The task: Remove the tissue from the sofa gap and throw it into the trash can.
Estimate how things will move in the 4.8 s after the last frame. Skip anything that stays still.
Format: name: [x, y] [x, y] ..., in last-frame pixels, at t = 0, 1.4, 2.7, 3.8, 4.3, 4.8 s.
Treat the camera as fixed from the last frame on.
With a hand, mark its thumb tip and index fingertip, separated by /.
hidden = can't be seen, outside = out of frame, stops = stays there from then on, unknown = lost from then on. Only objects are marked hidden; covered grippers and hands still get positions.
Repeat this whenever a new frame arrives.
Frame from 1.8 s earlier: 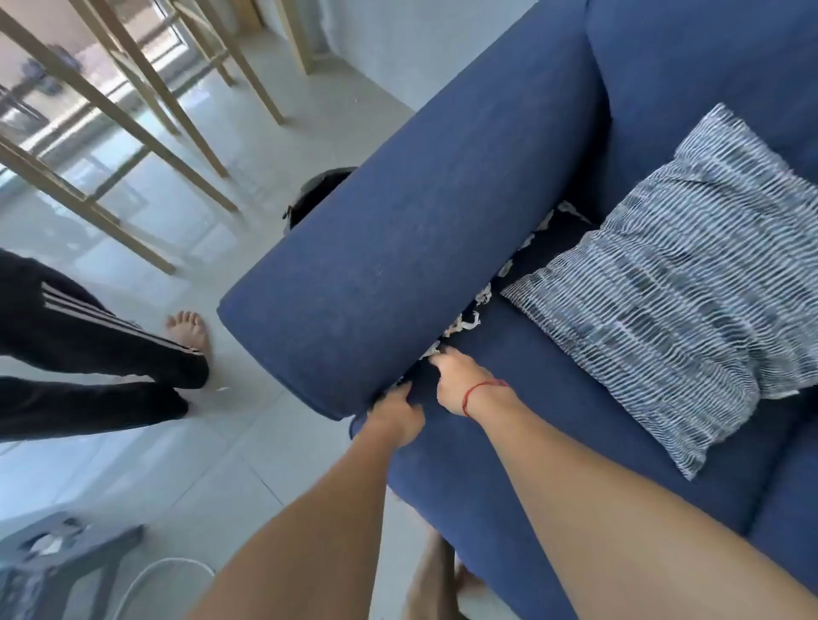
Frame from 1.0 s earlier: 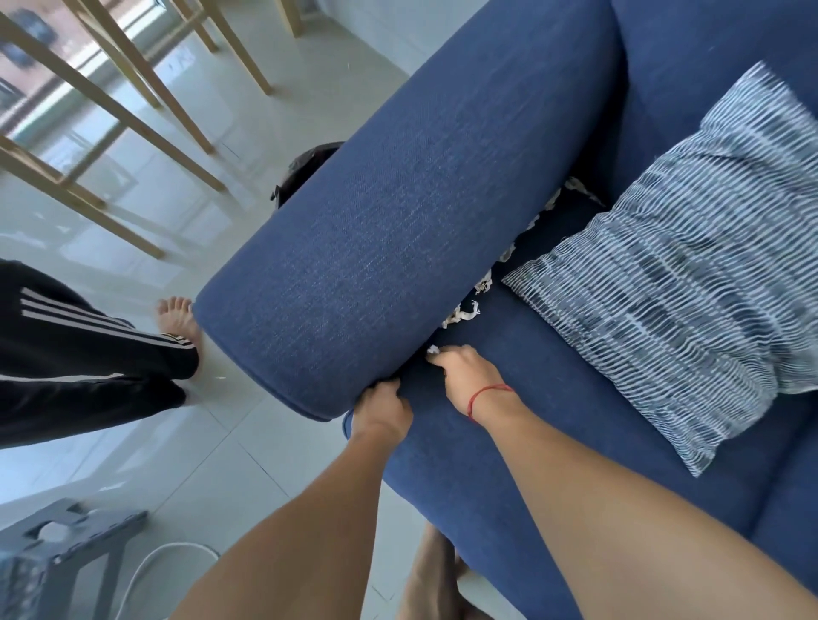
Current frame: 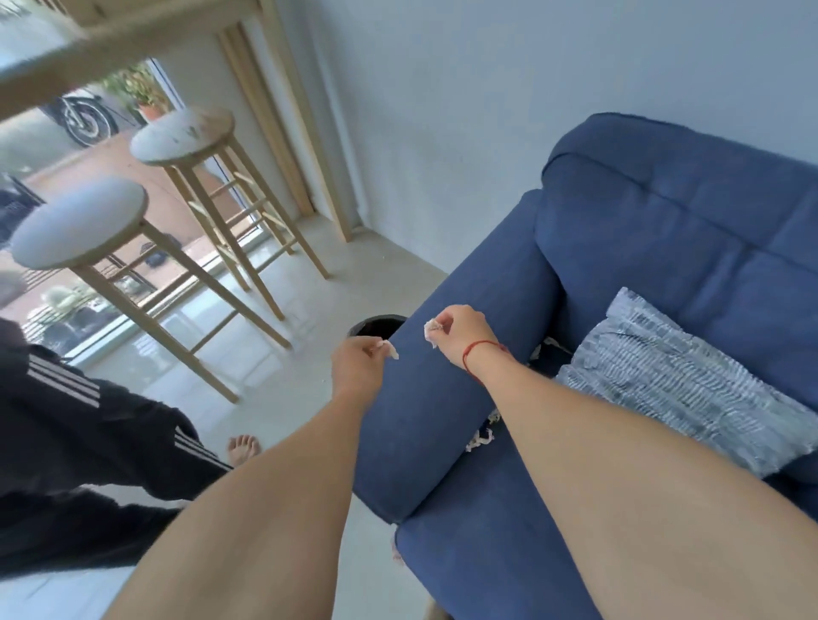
crumpled white tissue: [479, 438] [479, 438] [477, 439] [497, 406] [418, 330] [350, 320]
crumpled white tissue: [495, 415] [495, 415] [495, 415] [521, 394] [453, 331] [383, 312]
left hand: [382, 349]/[395, 360] [406, 324]/[391, 320] [492, 453]/[480, 434] [497, 403]/[494, 414] [418, 329]/[421, 336] [353, 318]/[347, 320]
right hand: [433, 322]/[434, 337] [445, 318]/[441, 304] [517, 443]/[490, 420] [533, 390]/[531, 396] [459, 319]/[456, 325] [391, 301]/[385, 302]

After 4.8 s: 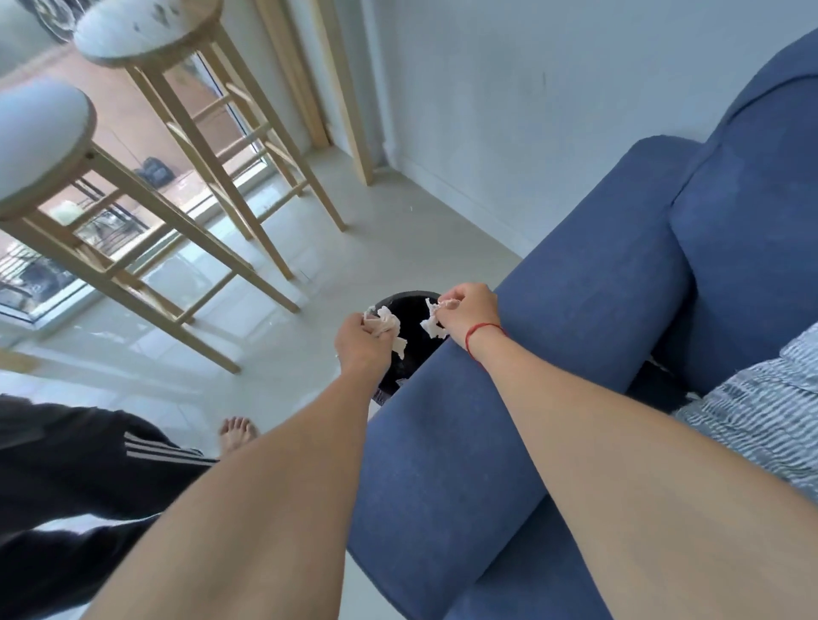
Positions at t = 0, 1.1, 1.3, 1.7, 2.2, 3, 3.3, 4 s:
crumpled white tissue: hidden hidden hidden hidden hidden hidden [635, 412] [448, 296]
crumpled white tissue: [609, 390] [609, 390] [609, 390] [609, 390] [609, 390] [618, 396] [656, 379] [503, 298]
left hand: [391, 328]/[382, 330] [566, 316]/[539, 292] [662, 358]/[638, 320] [660, 441]/[633, 410] [604, 434]/[598, 410] [604, 437]/[593, 414] [627, 419]/[635, 413] [440, 313]/[448, 316]
right hand: [450, 307]/[438, 305] [628, 328]/[617, 305] [713, 379]/[700, 352] [720, 414]/[701, 388] [636, 423]/[612, 404] [634, 413]/[619, 401] [668, 389]/[662, 373] [519, 298]/[514, 300]

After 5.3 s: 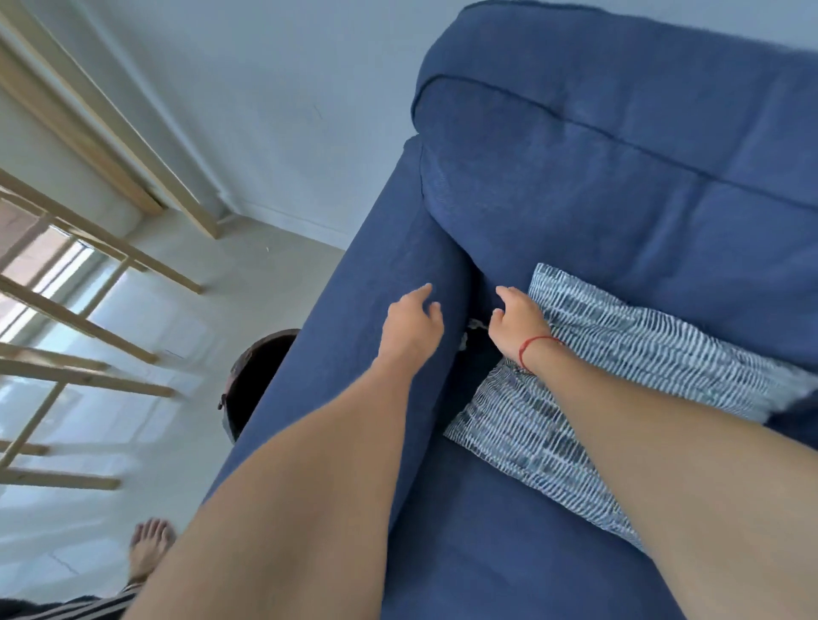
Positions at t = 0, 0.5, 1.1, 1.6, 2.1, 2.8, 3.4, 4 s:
crumpled white tissue: [463, 340] [463, 340] [463, 340] [460, 348] [459, 352] [466, 349] [364, 324] [213, 361]
crumpled white tissue: [477, 325] [477, 325] [477, 325] [479, 330] [477, 328] [482, 312] [412, 315] [266, 340]
left hand: [435, 302]/[427, 282] [474, 366]/[477, 348] [475, 354]/[469, 341] [468, 377]/[462, 345] [468, 376]/[462, 353] [470, 368]/[470, 359] [359, 314]/[361, 349] [199, 352]/[202, 367]
right hand: [500, 311]/[501, 295] [490, 342]/[480, 325] [483, 339]/[478, 328] [491, 346]/[481, 328] [486, 349]/[474, 323] [497, 327]/[485, 325] [421, 307]/[421, 302] [260, 327]/[261, 325]

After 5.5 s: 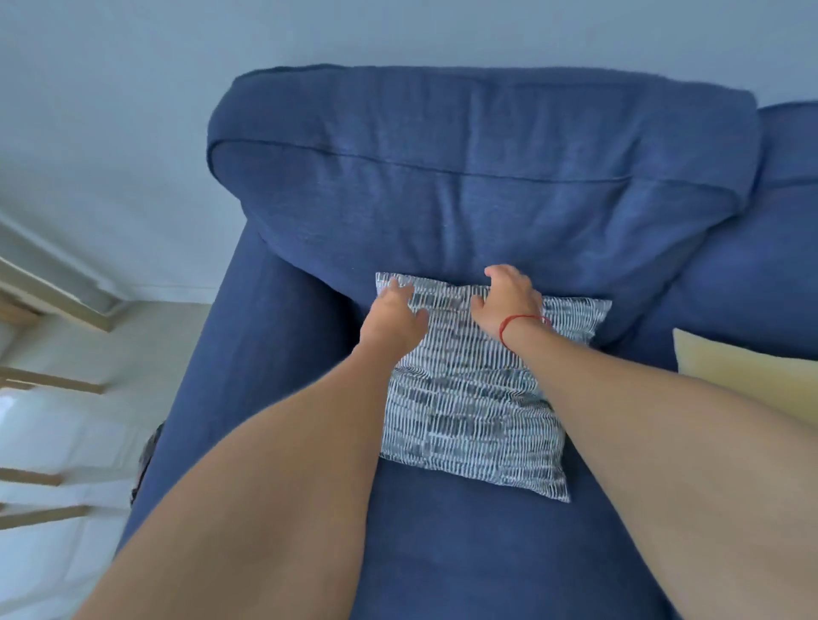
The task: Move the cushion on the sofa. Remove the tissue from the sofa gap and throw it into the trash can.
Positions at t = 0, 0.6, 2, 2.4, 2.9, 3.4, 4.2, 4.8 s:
blue and white striped cushion: [473, 384] [484, 393] [430, 559] stops
left hand: [424, 308]/[410, 284] [463, 371]/[469, 295] [406, 517]/[388, 465] [404, 408]/[384, 389] [384, 349]/[389, 348] [396, 342]/[388, 345] [413, 356]/[411, 352] [416, 354]/[413, 354]
right hand: [477, 296]/[489, 275] [538, 380]/[531, 366] [467, 504]/[468, 464] [443, 404]/[448, 379] [410, 350]/[419, 348] [418, 346]/[434, 348] [446, 357]/[439, 349] [446, 343]/[462, 341]

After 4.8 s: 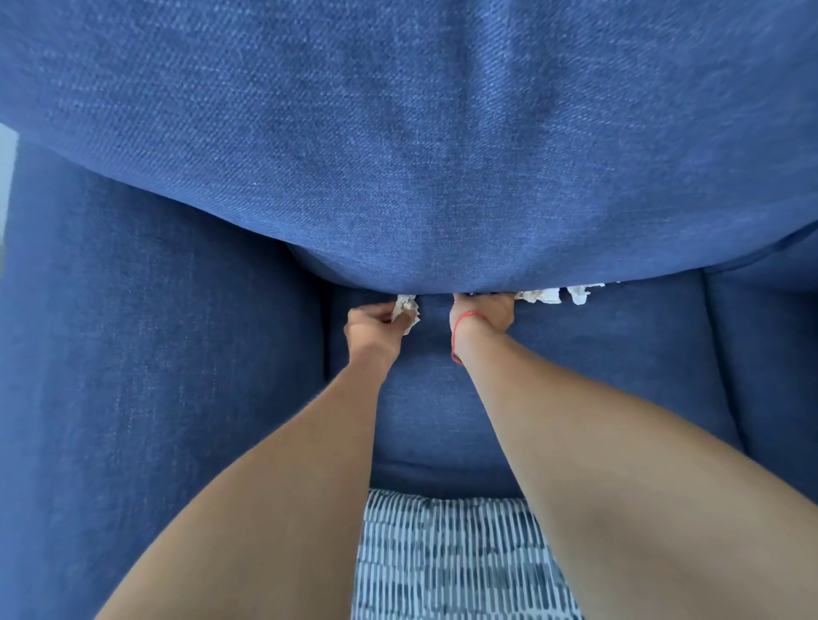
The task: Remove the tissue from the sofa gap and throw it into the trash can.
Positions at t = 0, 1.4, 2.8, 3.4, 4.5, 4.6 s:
crumpled white tissue: [405, 312] outside hidden hidden hidden hidden
left hand: [414, 309]/[410, 307] outside [64, 384]/[63, 338] [538, 348]/[496, 321] [546, 292]/[538, 302] [542, 308]/[539, 315]
right hand: [460, 285]/[484, 276] outside [195, 328]/[224, 285] [634, 342]/[614, 313] [581, 296]/[572, 300] [590, 301]/[580, 307]

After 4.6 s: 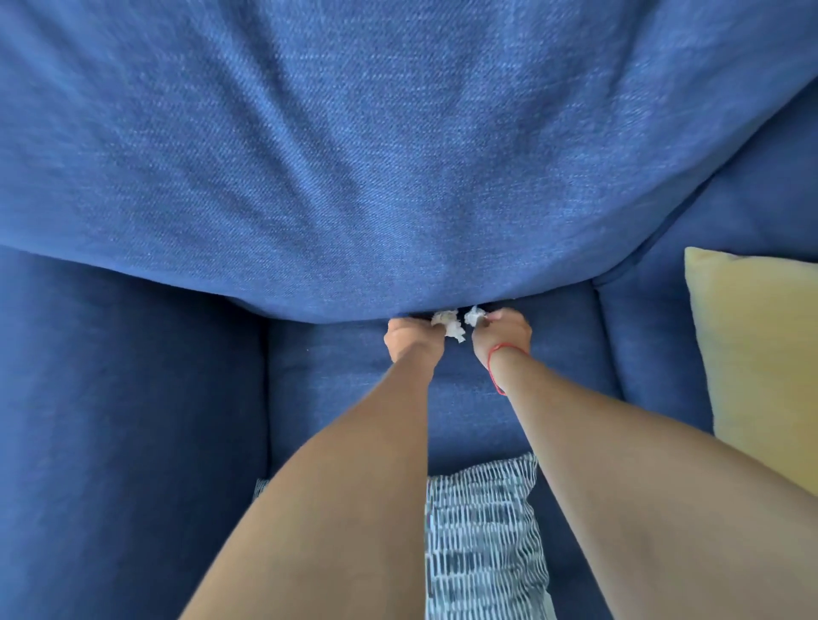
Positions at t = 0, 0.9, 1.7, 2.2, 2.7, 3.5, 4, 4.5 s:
crumpled white tissue: [449, 325] outside outside hidden hidden hidden hidden hidden
crumpled white tissue: [474, 316] outside outside hidden hidden hidden hidden hidden
crumpled white tissue: [513, 298] [513, 298] [513, 298] [513, 298] [513, 298] [518, 301] [521, 303] [447, 334]
crumpled white tissue: [539, 292] [539, 292] [539, 292] [539, 292] [539, 292] [549, 295] [556, 297] [481, 317]
left hand: [440, 328]/[432, 334] outside outside [72, 388]/[69, 357] [448, 334]/[455, 347] [522, 290]/[484, 298] [520, 299]/[519, 314] [456, 327]/[434, 338]
right hand: [485, 318]/[482, 323] outside outside [206, 362]/[239, 325] [523, 328]/[528, 310] [535, 290]/[551, 291] [559, 293]/[551, 302] [483, 320]/[485, 329]

